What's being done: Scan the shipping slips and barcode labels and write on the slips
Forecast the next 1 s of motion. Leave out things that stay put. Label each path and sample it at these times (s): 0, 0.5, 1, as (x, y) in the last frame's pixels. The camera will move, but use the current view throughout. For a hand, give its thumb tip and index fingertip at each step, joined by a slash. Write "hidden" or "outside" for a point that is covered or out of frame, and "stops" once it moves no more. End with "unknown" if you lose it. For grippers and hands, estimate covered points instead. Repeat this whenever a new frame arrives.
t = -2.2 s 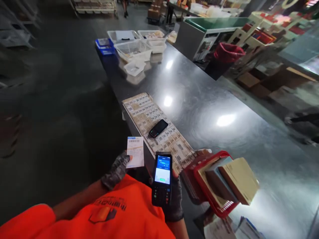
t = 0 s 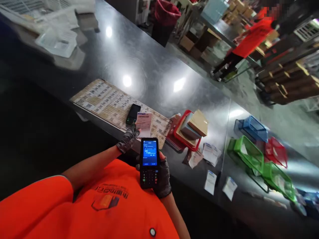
black handheld barcode scanner with lit screen: (150, 162) (182, 213) (191, 198)
white shipping slip with blue header: (144, 124) (177, 160) (192, 157)
left hand: (151, 132)/(145, 125) (175, 166)/(174, 159) (192, 164)/(187, 156)
right hand: (158, 151)/(141, 153) (189, 207)/(182, 195) (204, 193)/(182, 184)

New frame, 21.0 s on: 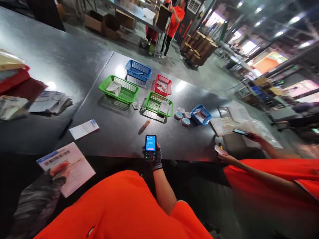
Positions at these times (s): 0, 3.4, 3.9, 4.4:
black handheld barcode scanner with lit screen: (151, 147) (130, 140) (126, 139) (97, 141)
right hand: (155, 141)/(149, 141) (136, 136)/(127, 136) (131, 133)/(127, 134) (102, 133)/(93, 136)

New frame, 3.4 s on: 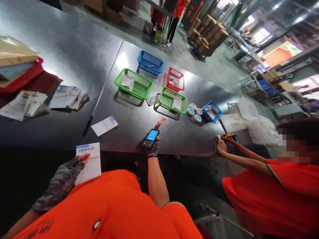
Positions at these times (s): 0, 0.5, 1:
black handheld barcode scanner with lit screen: (151, 138) (147, 137) (124, 140)
right hand: (156, 134)/(148, 135) (151, 131)/(147, 132) (129, 133)/(120, 136)

